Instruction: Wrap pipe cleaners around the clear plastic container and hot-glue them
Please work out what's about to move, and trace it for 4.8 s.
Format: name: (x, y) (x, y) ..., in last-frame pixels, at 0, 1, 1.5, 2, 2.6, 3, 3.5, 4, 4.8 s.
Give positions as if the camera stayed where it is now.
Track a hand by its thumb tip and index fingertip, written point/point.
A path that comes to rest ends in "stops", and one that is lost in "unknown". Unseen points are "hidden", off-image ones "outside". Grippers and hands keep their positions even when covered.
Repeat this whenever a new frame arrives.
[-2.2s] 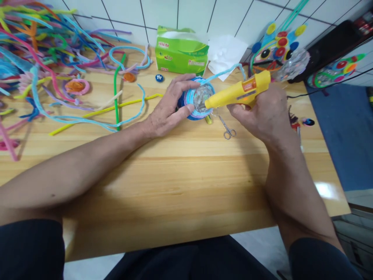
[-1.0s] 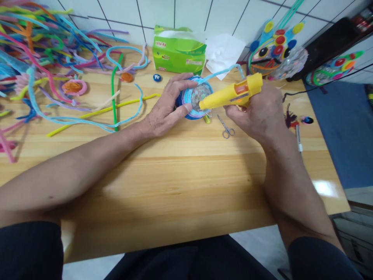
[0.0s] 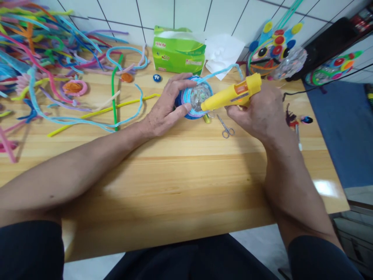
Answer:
yellow hot glue gun: (236, 93) (240, 92) (274, 72) (262, 83) (253, 92) stops
left hand: (190, 110)/(197, 86) (193, 116)/(197, 86) (194, 115)/(197, 86) (193, 115)/(196, 85) (192, 114)/(197, 85) (190, 105)/(197, 85) (187, 104)/(195, 85) (186, 100)/(195, 86) (186, 96)/(194, 87)
right hand: (230, 104)/(228, 98) (231, 102)/(231, 96) (250, 87)/(247, 78) unknown

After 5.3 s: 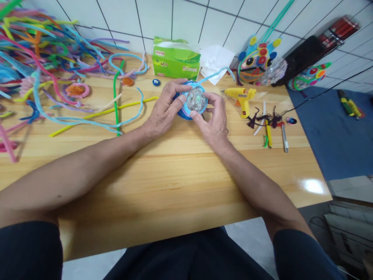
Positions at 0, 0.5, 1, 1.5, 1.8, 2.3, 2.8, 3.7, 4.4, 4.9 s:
right hand: (189, 114)/(201, 95) (187, 114)/(201, 95) (183, 113)/(200, 94) (190, 114)/(199, 96) (188, 115)/(200, 95) (186, 113)/(201, 95) (188, 112)/(203, 95) (186, 113)/(202, 97) (243, 94)/(246, 111) (207, 122)/(220, 105)

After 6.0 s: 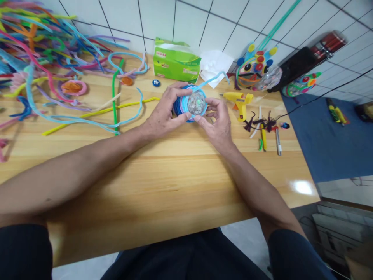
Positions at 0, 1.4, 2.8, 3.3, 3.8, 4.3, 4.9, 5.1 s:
left hand: (192, 118)/(191, 93) (186, 109)/(192, 95) (191, 121)/(190, 94) (190, 119)/(190, 94) (191, 120)/(190, 95) (188, 114)/(191, 95) (186, 110)/(190, 95) (187, 111)/(190, 95)
right hand: (191, 117)/(201, 101) (233, 114)/(241, 119) (193, 116)/(203, 103) (201, 109)/(203, 106) (197, 115)/(201, 101) (193, 116)/(200, 97) (224, 104)/(224, 110) (244, 107)/(248, 112)

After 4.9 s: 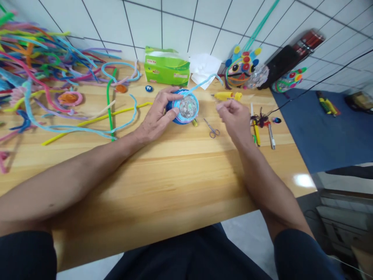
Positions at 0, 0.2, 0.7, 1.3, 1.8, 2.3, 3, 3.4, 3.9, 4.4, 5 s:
yellow hot glue gun: (230, 96) (230, 96) (235, 94) (210, 103) (209, 103) (209, 103) (210, 102) stops
right hand: (214, 104)/(216, 109) (234, 105)/(240, 110) (229, 102)/(231, 102) (204, 117)/(206, 114) (203, 116)/(203, 112) (203, 117)/(202, 112) (201, 115)/(203, 110) (202, 116)/(204, 114) (202, 117)/(207, 115) (202, 117)/(205, 113) (202, 114)/(206, 112)

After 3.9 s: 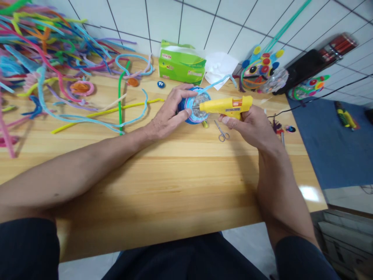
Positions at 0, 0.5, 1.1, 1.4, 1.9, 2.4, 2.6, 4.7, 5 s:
yellow hot glue gun: (230, 106) (230, 106) (231, 105) (231, 105) (230, 106) (230, 107) (231, 108) (243, 103) (247, 103)
right hand: (216, 119)/(220, 117) (215, 119)/(218, 115) (216, 116)/(220, 114) (216, 117)/(219, 112) (216, 118)/(220, 117) (217, 120)/(221, 119) (217, 121)/(224, 121) (235, 109)/(242, 107) (232, 103)/(252, 86)

